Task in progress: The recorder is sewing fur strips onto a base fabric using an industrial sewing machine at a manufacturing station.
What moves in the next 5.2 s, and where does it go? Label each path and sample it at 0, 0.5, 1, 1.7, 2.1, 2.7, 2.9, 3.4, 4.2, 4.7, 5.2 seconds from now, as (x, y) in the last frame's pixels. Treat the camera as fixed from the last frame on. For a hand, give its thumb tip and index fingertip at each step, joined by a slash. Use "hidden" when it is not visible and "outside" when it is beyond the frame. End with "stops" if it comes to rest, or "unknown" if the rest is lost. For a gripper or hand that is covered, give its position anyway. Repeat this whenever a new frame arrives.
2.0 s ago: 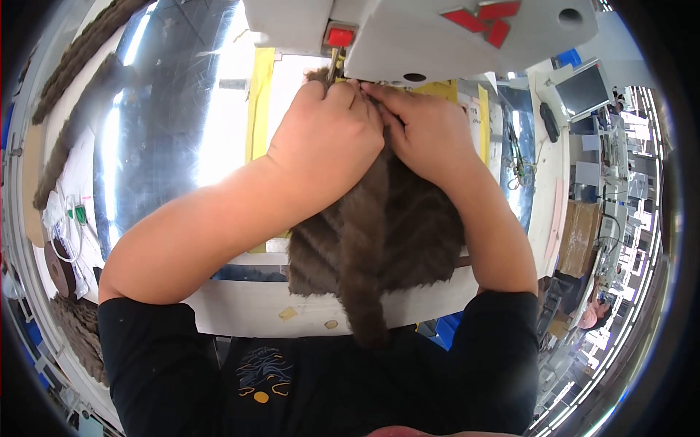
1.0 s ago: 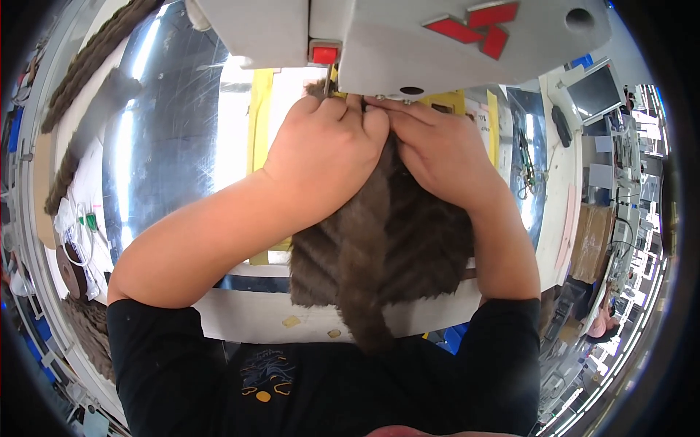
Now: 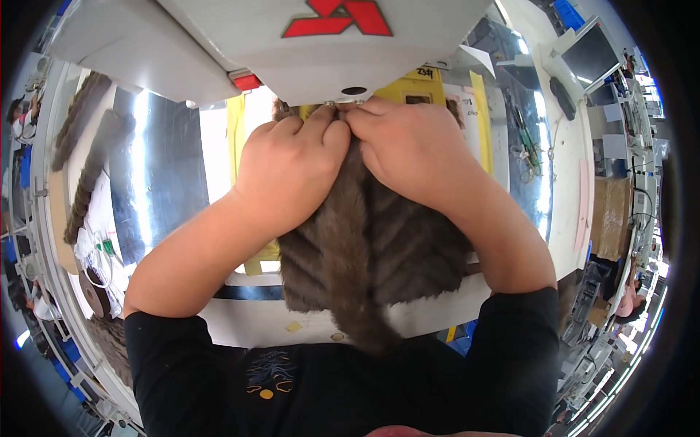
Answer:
brown fur panel: (381, 219) (406, 206) (394, 191) (401, 206) (383, 221) (389, 219) (392, 220) (396, 210) (396, 209) (395, 213) (400, 209)
long brown fur strip: (348, 229) (385, 220) (378, 210) (383, 223) (353, 238) (361, 235) (362, 236) (361, 229) (360, 236) (359, 240) (364, 234)
left hand: (319, 150)/(328, 130) (381, 141)/(375, 143) (369, 139)/(362, 134) (377, 150)/(366, 145) (326, 175)/(328, 152) (330, 160)/(338, 138) (332, 160)/(340, 142) (333, 159)/(343, 138) (345, 196)/(370, 155) (341, 193)/(371, 156) (340, 200)/(370, 158)
right hand: (367, 136)/(359, 129) (415, 116)/(402, 94) (394, 101)/(383, 80) (402, 110)/(389, 87) (373, 133)/(353, 116) (376, 135)/(363, 123) (381, 134)/(368, 124) (387, 130)/(363, 117) (387, 130)/(363, 118) (385, 129)/(361, 117) (385, 135)/(368, 121)

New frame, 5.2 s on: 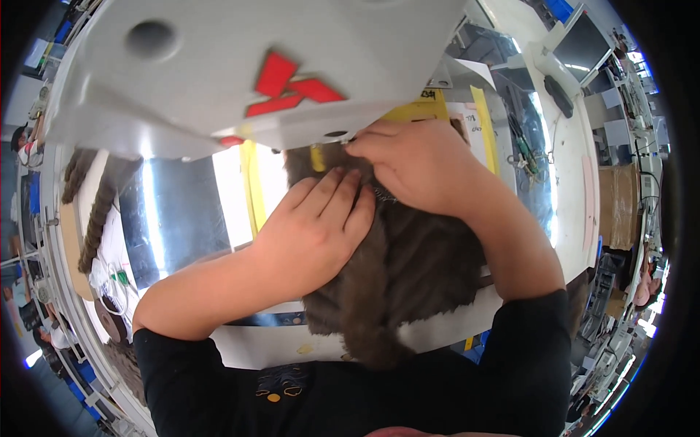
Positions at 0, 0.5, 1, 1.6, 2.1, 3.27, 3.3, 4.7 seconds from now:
brown fur panel: (398, 236) (404, 252) (396, 242) (394, 240) (396, 242) (394, 222) (395, 222) (370, 222)
long brown fur strip: (364, 262) (361, 266) (360, 269) (365, 272) (372, 275) (366, 248) (366, 247) (330, 257)
left hand: (340, 231)/(366, 188) (335, 239)/(352, 200) (336, 236)/(358, 192) (348, 234)/(362, 192) (353, 234)/(362, 192) (334, 195)/(354, 157) (333, 194)/(353, 156) (275, 196)/(299, 130)
right hand: (380, 164)/(362, 151) (371, 189)/(359, 171) (373, 177)/(362, 162) (387, 155)/(362, 144) (389, 155)/(368, 147) (376, 124)/(360, 119) (375, 123)/(359, 117) (356, 170)/(330, 152)

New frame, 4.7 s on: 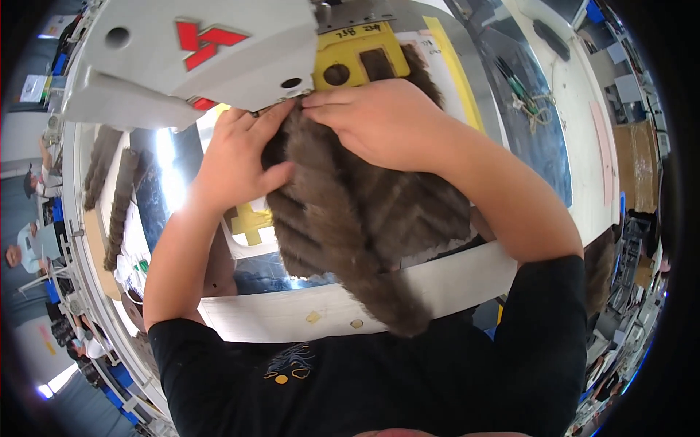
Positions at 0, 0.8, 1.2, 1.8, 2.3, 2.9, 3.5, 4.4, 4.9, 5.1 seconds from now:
brown fur panel: (366, 178) (368, 182) (369, 191) (379, 199) (370, 191) (373, 182) (306, 205) stops
long brown fur strip: (330, 216) (324, 218) (328, 222) (338, 226) (339, 231) (301, 270) (196, 285) (285, 269) (286, 279) (297, 263)
left hand: (274, 165)/(286, 99) (277, 163)/(286, 103) (285, 178)/(290, 115) (298, 189)/(304, 123) (293, 187)/(298, 125) (306, 269)/(312, 255) (181, 352)/(148, 337) (288, 267)/(268, 225) (279, 281)/(251, 228) (277, 262)/(233, 228)
right hand: (343, 128)/(317, 115) (341, 126)/(327, 127) (345, 140)/(334, 140) (360, 145)/(356, 148) (354, 149)/(329, 140) (369, 127)/(351, 116) (351, 159)/(333, 145) (284, 310)/(299, 313) (338, 352)/(374, 346) (367, 338)/(397, 316)

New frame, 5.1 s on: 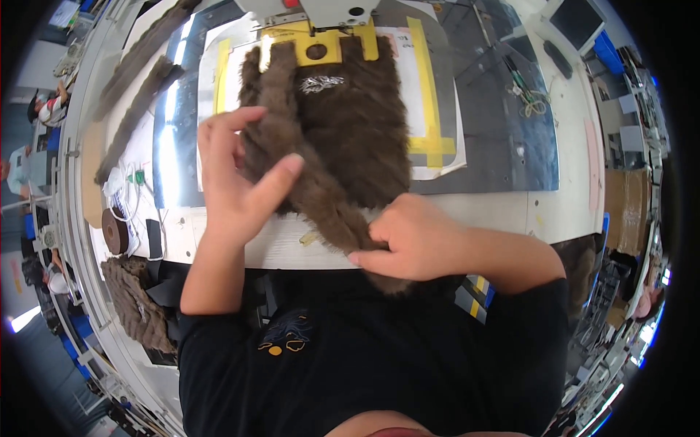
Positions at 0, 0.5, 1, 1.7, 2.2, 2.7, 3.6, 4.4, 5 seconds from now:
long brown fur strip: (304, 175) (298, 143) (303, 147) (332, 160) (335, 159) (338, 154) (338, 148) (341, 152) (344, 155)
left hand: (289, 162)/(259, 119) (351, 200)/(340, 194) (352, 198)/(351, 190) (383, 161)/(388, 105) (335, 117)/(360, 96) (337, 94)/(354, 75) (339, 81)/(343, 69) stops
right hand: (360, 263)/(390, 250) (409, 239)/(408, 163) (366, 212)/(375, 186) (383, 80)/(401, 85) (350, 58)/(354, 43) (351, 49)/(357, 30) (364, 37)/(374, 43) (360, 39)/(365, 29) (405, 70)/(395, 60)

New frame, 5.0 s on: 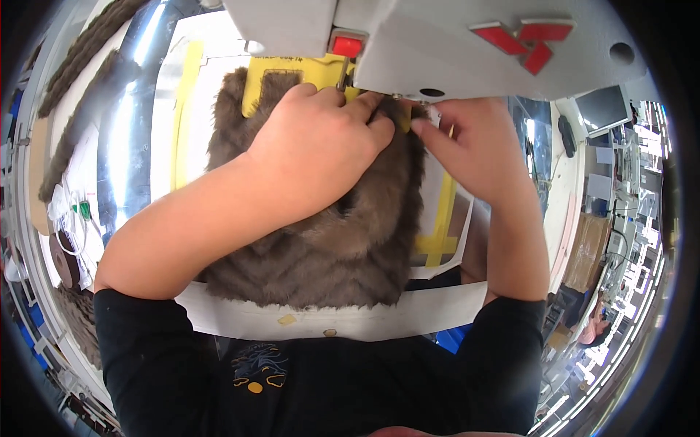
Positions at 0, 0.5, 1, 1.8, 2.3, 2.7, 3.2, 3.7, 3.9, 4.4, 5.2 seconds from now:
brown fur panel: (317, 199) (320, 198) (322, 198) (309, 207) (316, 211) (331, 208) (335, 207) (346, 199) (344, 194) (347, 176) (324, 199)
long brown fur strip: (341, 235) (339, 236) (339, 237) (353, 232) (372, 206) (380, 192) (389, 196) (397, 189) (393, 183) (395, 166) (342, 214)
left hand: (346, 140)/(366, 119) (344, 143)/(364, 121) (346, 139)/(366, 117) (364, 147)/(367, 132) (378, 142)/(372, 127) (386, 140)/(387, 119) (394, 150)/(394, 136) (394, 145)/(392, 134) (388, 144)/(387, 134) (376, 137)/(376, 127) (339, 147)/(354, 127)
right hand: (432, 141)/(422, 120) (423, 140)/(392, 111) (418, 133)/(393, 112) (424, 135)/(402, 113) (434, 123)/(404, 101) (446, 113)/(412, 95) (446, 110)/(417, 95) (458, 103)/(430, 87) (452, 101)/(427, 87) (448, 89)/(443, 74) (439, 136)/(416, 114)

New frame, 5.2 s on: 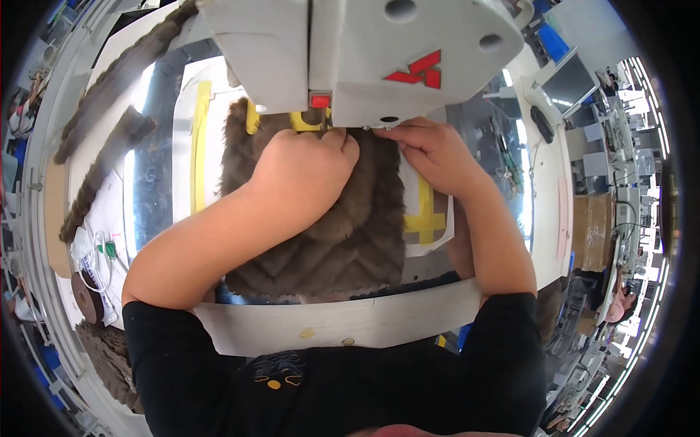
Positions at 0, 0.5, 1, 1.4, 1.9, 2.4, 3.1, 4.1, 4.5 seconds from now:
brown fur panel: (315, 213) (319, 214) (321, 217) (320, 221) (330, 227) (328, 225) (329, 239) (437, 306) (530, 335)
long brown fur strip: (334, 227) (320, 224) (322, 231) (324, 243) (336, 255) (341, 243) (310, 226) (409, 328) (535, 335)
left hand: (323, 169)/(333, 151) (319, 159)/(333, 145) (318, 162)/(335, 148) (304, 184)/(330, 161) (314, 203)/(344, 172) (315, 204)/(340, 171) (296, 253)/(283, 227) (313, 344)/(344, 310) (315, 312)/(356, 281)
right hand: (407, 144)/(383, 129) (389, 151)/(359, 137) (388, 155)/(361, 143) (388, 162)/(362, 153) (391, 174)/(372, 167) (392, 169)/(369, 159) (372, 188)/(361, 150) (499, 286)/(507, 263) (568, 366)/(571, 362)

